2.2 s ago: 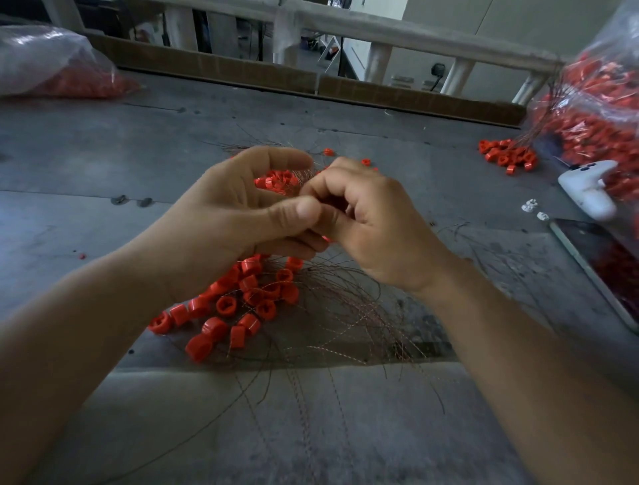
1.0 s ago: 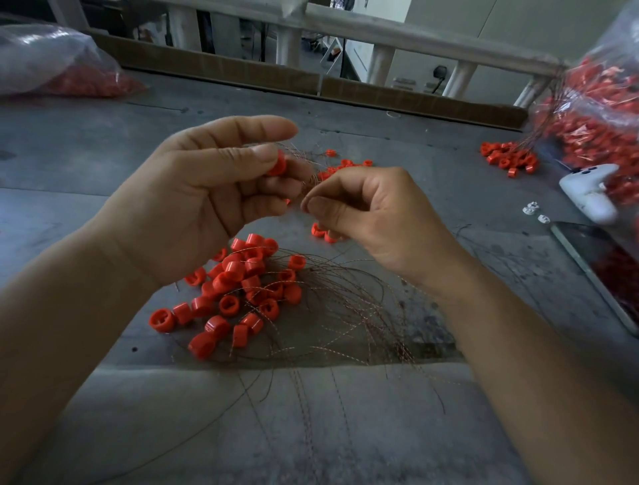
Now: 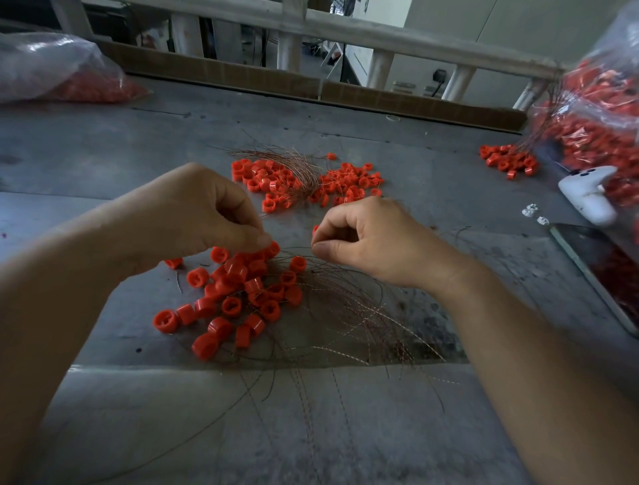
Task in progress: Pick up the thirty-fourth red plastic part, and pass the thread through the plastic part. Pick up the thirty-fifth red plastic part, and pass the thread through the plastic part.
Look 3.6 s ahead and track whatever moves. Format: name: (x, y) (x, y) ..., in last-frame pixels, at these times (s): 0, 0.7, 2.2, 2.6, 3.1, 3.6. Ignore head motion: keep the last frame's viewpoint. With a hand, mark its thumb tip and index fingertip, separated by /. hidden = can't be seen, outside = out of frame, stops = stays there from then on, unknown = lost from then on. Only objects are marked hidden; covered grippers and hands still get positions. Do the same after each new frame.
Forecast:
red plastic cap with wire thread: hidden hidden (288, 188) (299, 190) (305, 192) (311, 194)
left hand: (284, 243)/(280, 236) (273, 214)/(278, 185) (299, 211)/(309, 169) (306, 217)/(314, 184) (310, 218)/(327, 184) (299, 215)/(332, 187)
right hand: (303, 249)/(311, 251) (372, 148)/(373, 168) (428, 135)/(438, 106) (372, 143)/(365, 114) (320, 192)/(321, 173) (322, 197)/(330, 174)

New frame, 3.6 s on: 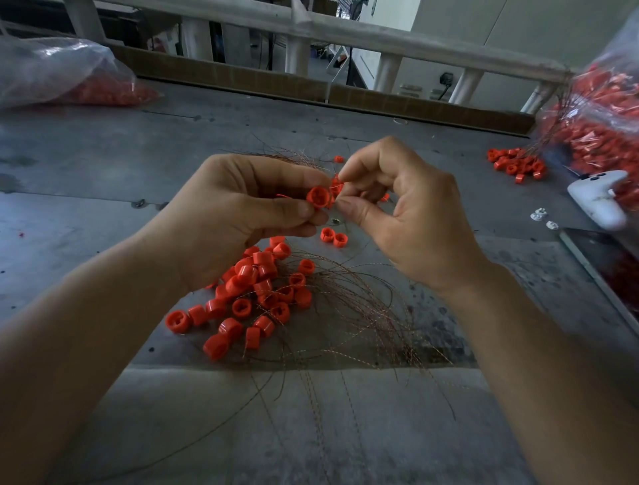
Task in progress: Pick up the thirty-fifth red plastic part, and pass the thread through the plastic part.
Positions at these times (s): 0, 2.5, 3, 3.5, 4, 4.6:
red plastic cap with wire thread: (319, 197) (313, 181) (325, 198) (321, 207) (318, 208) (313, 205)
small red plastic insert: hidden hidden hidden (388, 176) (352, 189) (321, 203)
left hand: (308, 218)/(340, 190) (308, 209)/(335, 191) (330, 219)/(345, 197) (310, 224)/(338, 213) (309, 223)/(334, 210) (311, 219)/(325, 198)
right hand: (330, 200)/(338, 177) (391, 169)/(388, 192) (353, 215)/(350, 210) (388, 159)/(374, 171) (347, 190)/(336, 178) (312, 216)/(314, 190)

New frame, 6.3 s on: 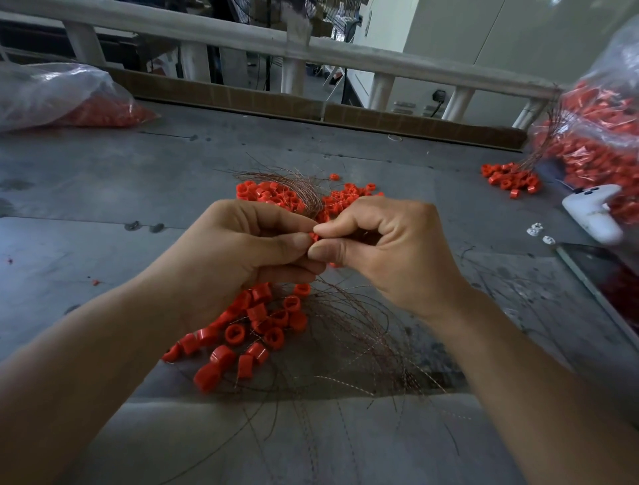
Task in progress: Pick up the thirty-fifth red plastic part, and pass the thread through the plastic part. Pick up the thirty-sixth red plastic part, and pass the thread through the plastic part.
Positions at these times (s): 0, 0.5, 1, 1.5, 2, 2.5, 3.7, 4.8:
red plastic cap with wire thread: (313, 238) (313, 235) (302, 225) (288, 214) (250, 199) (253, 394) stops
left hand: (307, 251)/(334, 241) (320, 236)/(330, 213) (333, 243)/(336, 187) (290, 202)/(307, 179) (246, 219)/(255, 209) (233, 212)/(253, 213) (238, 202)/(244, 195) (320, 244)/(335, 213)
right hand: (304, 246)/(306, 225) (295, 242)/(284, 235) (290, 248)/(299, 255) (302, 235)/(296, 226) (322, 231)/(330, 248) (306, 263)/(334, 275) (401, 175)/(405, 200) (375, 181)/(367, 167)

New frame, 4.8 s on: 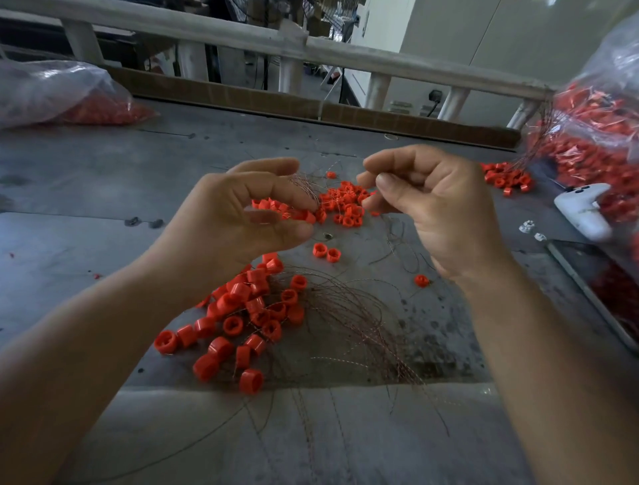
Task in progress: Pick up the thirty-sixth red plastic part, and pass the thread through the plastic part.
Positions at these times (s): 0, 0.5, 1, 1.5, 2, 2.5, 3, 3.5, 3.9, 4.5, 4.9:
red plastic cap with wire thread: (299, 213) (300, 208) (317, 238) (313, 233) (310, 219) (317, 215) (316, 212) (314, 209) (316, 206) (311, 198) (317, 204)
left hand: (318, 238)/(332, 208) (305, 228)/(315, 201) (333, 262)/(345, 232) (323, 252)/(341, 223) (320, 244)/(326, 209) (320, 241)/(340, 197) (314, 237)/(337, 196) (310, 228)/(336, 192) (322, 227)/(337, 196) (305, 230)/(331, 200) (313, 230)/(335, 201)
right hand: (371, 178)/(363, 164) (394, 173)/(387, 155) (332, 223)/(304, 205) (347, 213)/(324, 200) (342, 198)/(344, 199) (327, 217)/(335, 217) (334, 213)/(339, 224) (334, 213)/(339, 225) (322, 223)/(319, 224) (367, 212)/(361, 201) (346, 224)/(349, 224)

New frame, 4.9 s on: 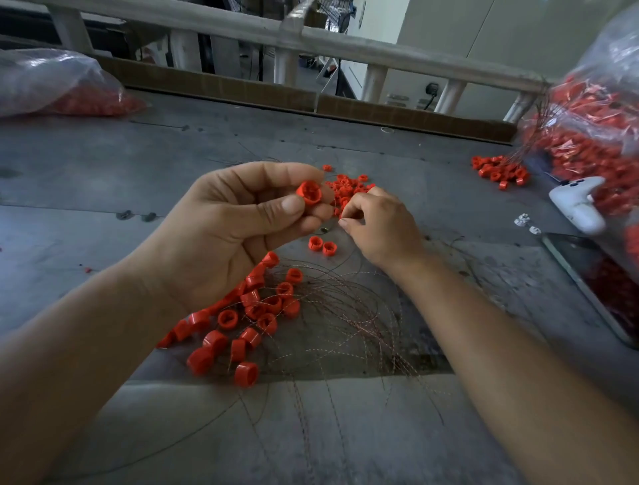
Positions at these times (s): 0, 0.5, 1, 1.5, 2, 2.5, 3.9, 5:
red plastic cap with wire thread: (309, 193) (305, 203) (302, 208) (299, 212) (304, 214) (306, 220) hidden (230, 169)
small red plastic insert: hidden (351, 181) (326, 190) (307, 211) (309, 213) (310, 219) hidden hidden
left hand: (305, 219)/(327, 190) (296, 221)/(323, 203) (297, 223)/(312, 204) (297, 227)/(314, 202) (300, 230)/(315, 207) (302, 237)/(326, 226) (297, 215)/(314, 168) (217, 186)/(219, 193)
right hand: (341, 216)/(344, 216) (345, 188)/(341, 166) (322, 198)/(317, 174) (302, 218)/(298, 182) (302, 222)/(302, 198) (295, 227)/(298, 201) (305, 192)/(290, 187) (321, 210)/(324, 215)

